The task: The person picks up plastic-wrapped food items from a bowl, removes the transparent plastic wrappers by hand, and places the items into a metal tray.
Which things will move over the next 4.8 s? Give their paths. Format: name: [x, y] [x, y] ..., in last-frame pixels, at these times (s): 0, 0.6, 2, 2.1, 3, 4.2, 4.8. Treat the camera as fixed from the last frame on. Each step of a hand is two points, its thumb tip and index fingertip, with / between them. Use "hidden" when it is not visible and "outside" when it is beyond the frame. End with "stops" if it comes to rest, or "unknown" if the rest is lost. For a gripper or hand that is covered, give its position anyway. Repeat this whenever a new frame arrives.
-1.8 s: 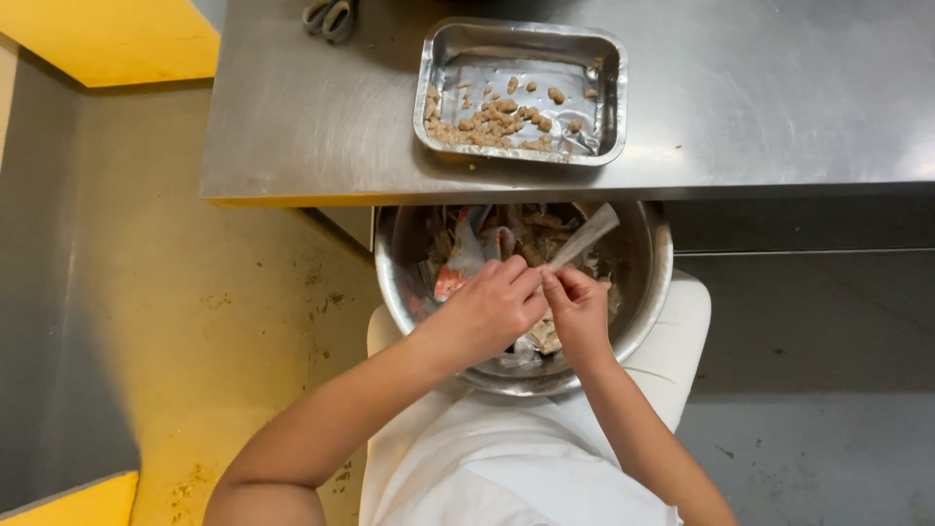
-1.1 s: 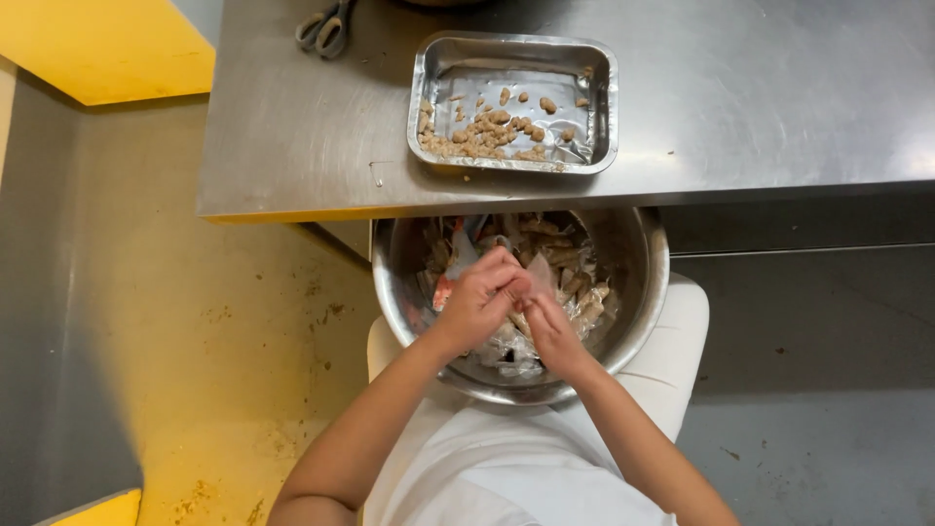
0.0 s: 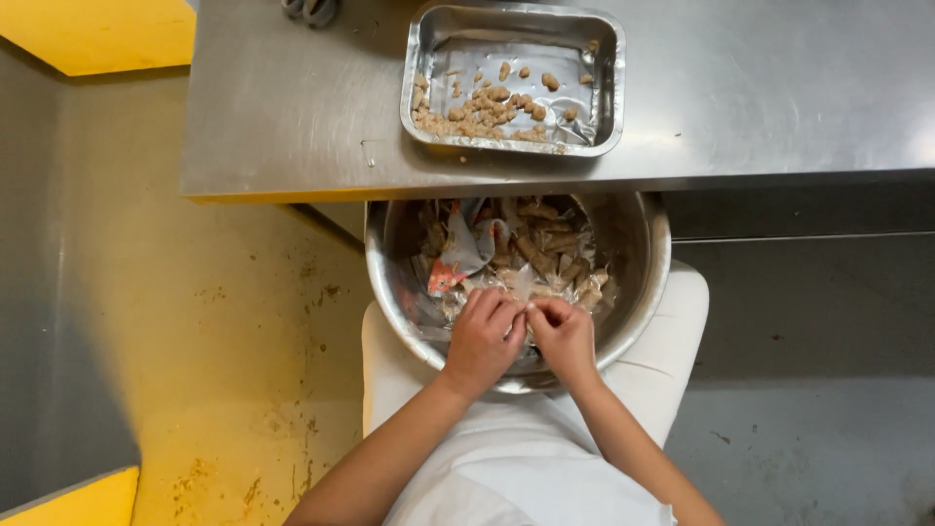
plastic-wrapped sausage: [522, 304] [518, 324] [502, 289] hidden hidden hidden hidden
plastic-wrapped sausage: hidden hidden hidden hidden [529, 335] [650, 303] [535, 307]
left hand: [520, 312]/[523, 307] [513, 323]/[515, 316] [501, 305]/[509, 281] [486, 245]/[491, 232] [505, 225]/[517, 255] [513, 137]/[554, 86] [515, 273]/[525, 295]
right hand: [529, 307]/[525, 306] [520, 325]/[516, 321] [537, 276]/[527, 269] [563, 290]/[544, 273] [538, 303]/[531, 309] [651, 301]/[632, 317] [539, 279]/[532, 280]

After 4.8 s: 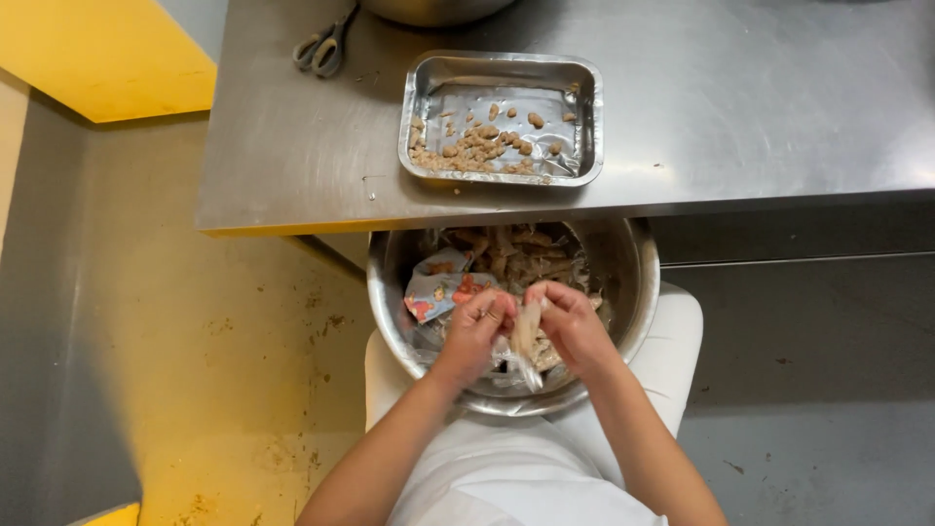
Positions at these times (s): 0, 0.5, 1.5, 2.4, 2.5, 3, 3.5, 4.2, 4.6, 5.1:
plastic-wrapped sausage: [526, 327] [517, 325] [526, 314] [515, 326] [519, 327] [526, 344] [500, 329] [506, 307] hidden hidden
white cloth with red and blue print: [443, 288] [443, 288] [443, 288] [443, 288] [443, 288] [449, 283] [492, 315] [443, 257] stops
left hand: [507, 295]/[517, 316] [385, 231]/[381, 197] [402, 194]/[382, 184] [506, 326]/[510, 324] [511, 325]/[513, 323] [464, 303]/[465, 300] [499, 322]/[501, 311] [522, 332]/[519, 277] [521, 199]/[531, 163] [538, 321]/[549, 340]
right hand: [529, 300]/[523, 302] [539, 304]/[537, 301] [545, 310]/[544, 304] [513, 327]/[510, 324] [524, 325]/[515, 315] [530, 323]/[518, 325] [506, 332]/[498, 319] [523, 291]/[511, 280] [570, 312]/[565, 306] [557, 294]/[552, 299]

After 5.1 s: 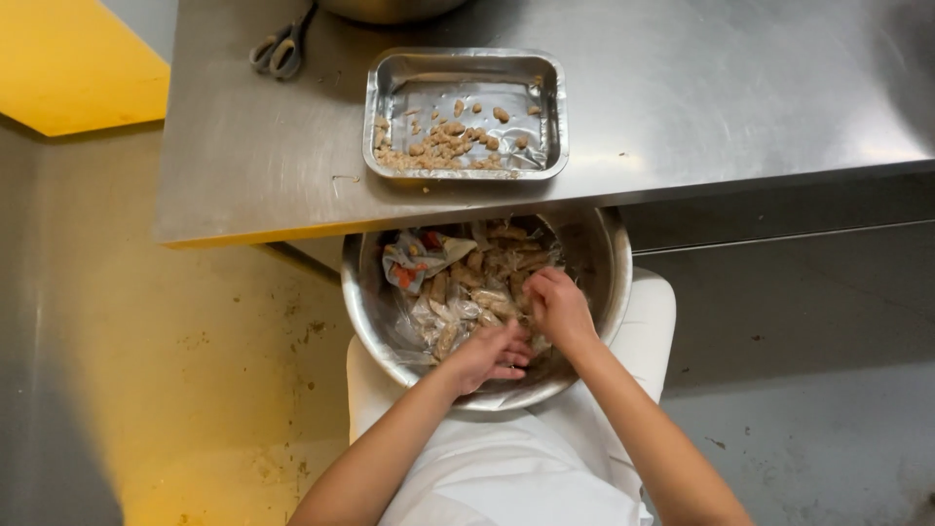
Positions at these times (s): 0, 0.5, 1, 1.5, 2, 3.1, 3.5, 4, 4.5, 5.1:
plastic-wrapped sausage: [529, 304] [527, 314] [499, 321] [491, 340] [483, 309] [492, 306] [507, 316] [500, 312] [499, 330] [511, 312]
left hand: [516, 318]/[528, 336] [523, 311]/[513, 293] [500, 288]/[511, 311] [358, 218]/[348, 184] [451, 283]/[467, 284] [438, 241]/[438, 237] [489, 288]/[501, 305] [496, 308]/[496, 308] [493, 328]/[491, 324] [502, 282]/[504, 279]
right hand: [533, 290]/[528, 295] [541, 290]/[525, 305] [509, 327]/[496, 337] [497, 343]/[489, 353] [502, 283]/[492, 281] [491, 303]/[487, 305] [513, 291]/[508, 292] [507, 307]/[499, 303] [501, 328]/[506, 316] [512, 298]/[502, 296]

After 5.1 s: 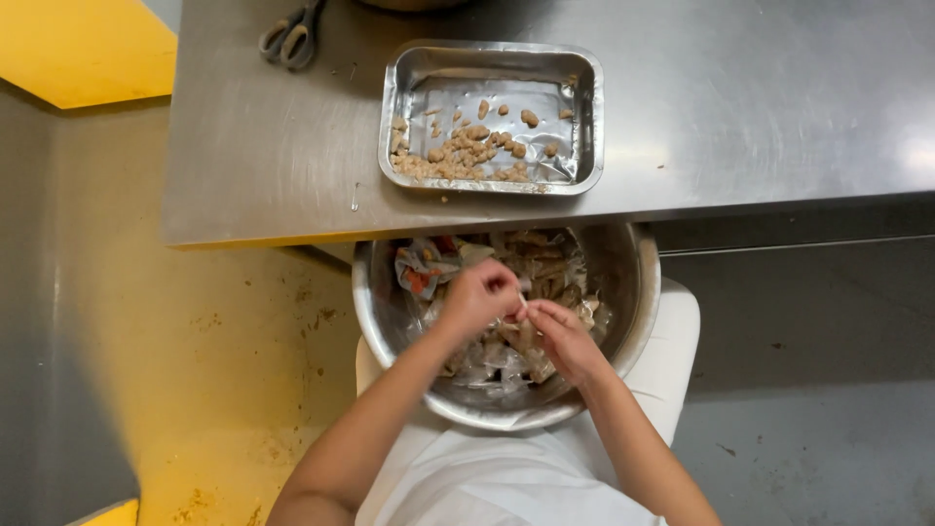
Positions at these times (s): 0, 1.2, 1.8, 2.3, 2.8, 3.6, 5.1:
plastic-wrapped sausage: hidden hidden [556, 289] [536, 332] [508, 351] [508, 338] [511, 323]
white cloth with red and blue print: [431, 264] [479, 322] [442, 352] stops
left hand: [518, 296]/[520, 293] [474, 329]/[483, 307] [518, 296]/[535, 264] [549, 302]/[566, 304] [515, 285]/[523, 307] [500, 305]/[511, 320] [376, 241]/[374, 223]
right hand: [527, 311]/[517, 309] [529, 290]/[540, 287] [579, 295]/[574, 274] [548, 311]/[535, 294] [525, 321]/[500, 309] [528, 309]/[525, 307] [535, 302]/[529, 300]

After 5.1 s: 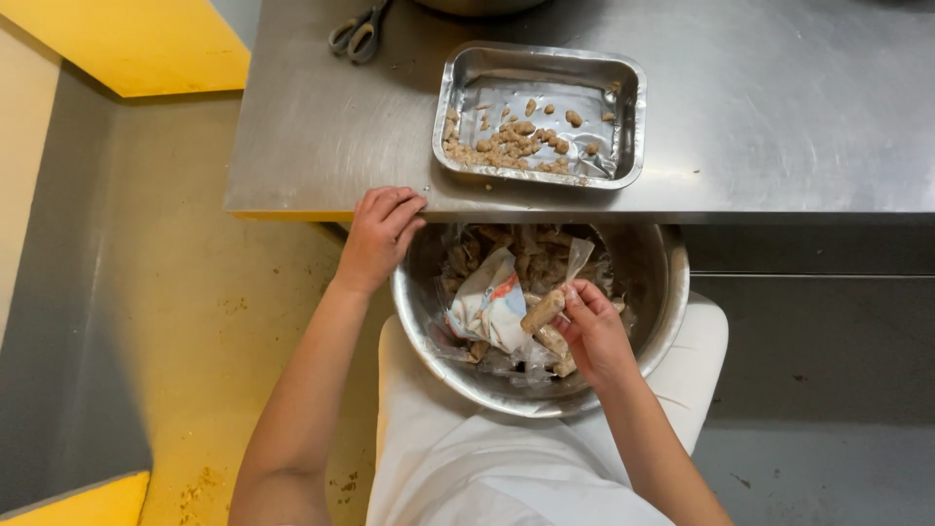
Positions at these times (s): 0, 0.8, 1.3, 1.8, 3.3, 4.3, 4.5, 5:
plastic-wrapped sausage: [544, 310] [529, 300] [550, 314] [534, 337] hidden hidden hidden hidden
white cloth with red and blue print: [489, 302] [489, 302] [489, 302] [489, 302] [511, 308] [500, 320] stops
left hand: [424, 220]/[424, 203] [501, 234]/[499, 229] [552, 315]/[558, 302] [534, 327]/[532, 323] [514, 331]/[539, 308] [563, 282]/[576, 306] [558, 285]/[552, 315] [433, 164]/[425, 145]
right hand: [569, 291]/[562, 289] [558, 296]/[554, 293] [555, 306]/[555, 296] [541, 326]/[549, 313] [577, 278]/[569, 254] [553, 321]/[542, 321] [545, 321]/[538, 333] [534, 329]/[532, 345]

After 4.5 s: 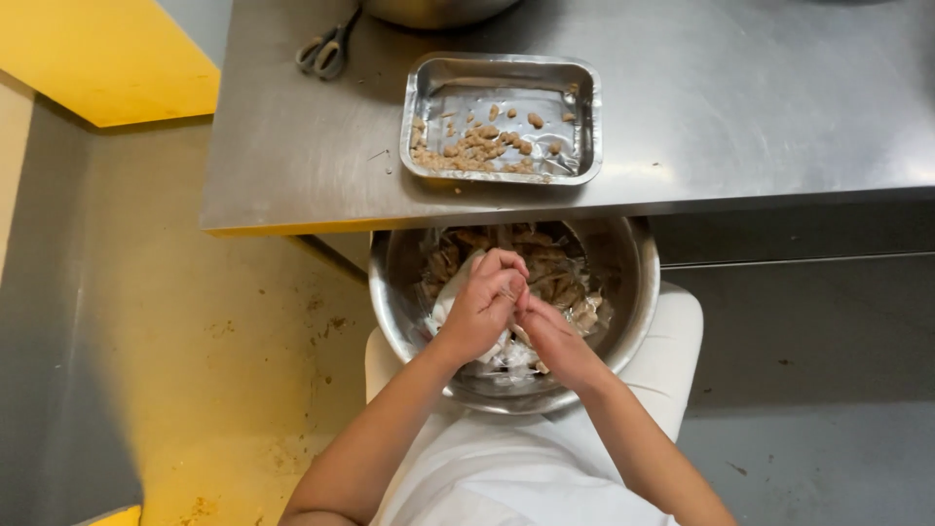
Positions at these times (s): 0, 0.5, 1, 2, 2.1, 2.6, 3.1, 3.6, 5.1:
plastic-wrapped sausage: [517, 311] [513, 319] [531, 300] [529, 316] [521, 321] [546, 321] [549, 323] [530, 331] hidden
white cloth with red and blue print: [453, 302] [453, 302] [453, 302] [453, 302] [453, 302] [453, 302] [453, 302] [453, 302] [495, 315]
left hand: [523, 278]/[521, 308] [402, 173]/[393, 155] [411, 216]/[416, 214] [388, 166]/[394, 155] [465, 235]/[474, 219] [512, 297]/[508, 293] [554, 308]/[563, 305] [535, 319]/[534, 294] [509, 319]/[504, 312]
right hand: [518, 316]/[511, 328] [510, 326]/[509, 341] [555, 279]/[547, 271] [539, 296]/[526, 304] [530, 300]/[517, 312] [565, 334]/[558, 350] [557, 316]/[557, 321] [534, 326]/[536, 320] [531, 322]/[520, 328]

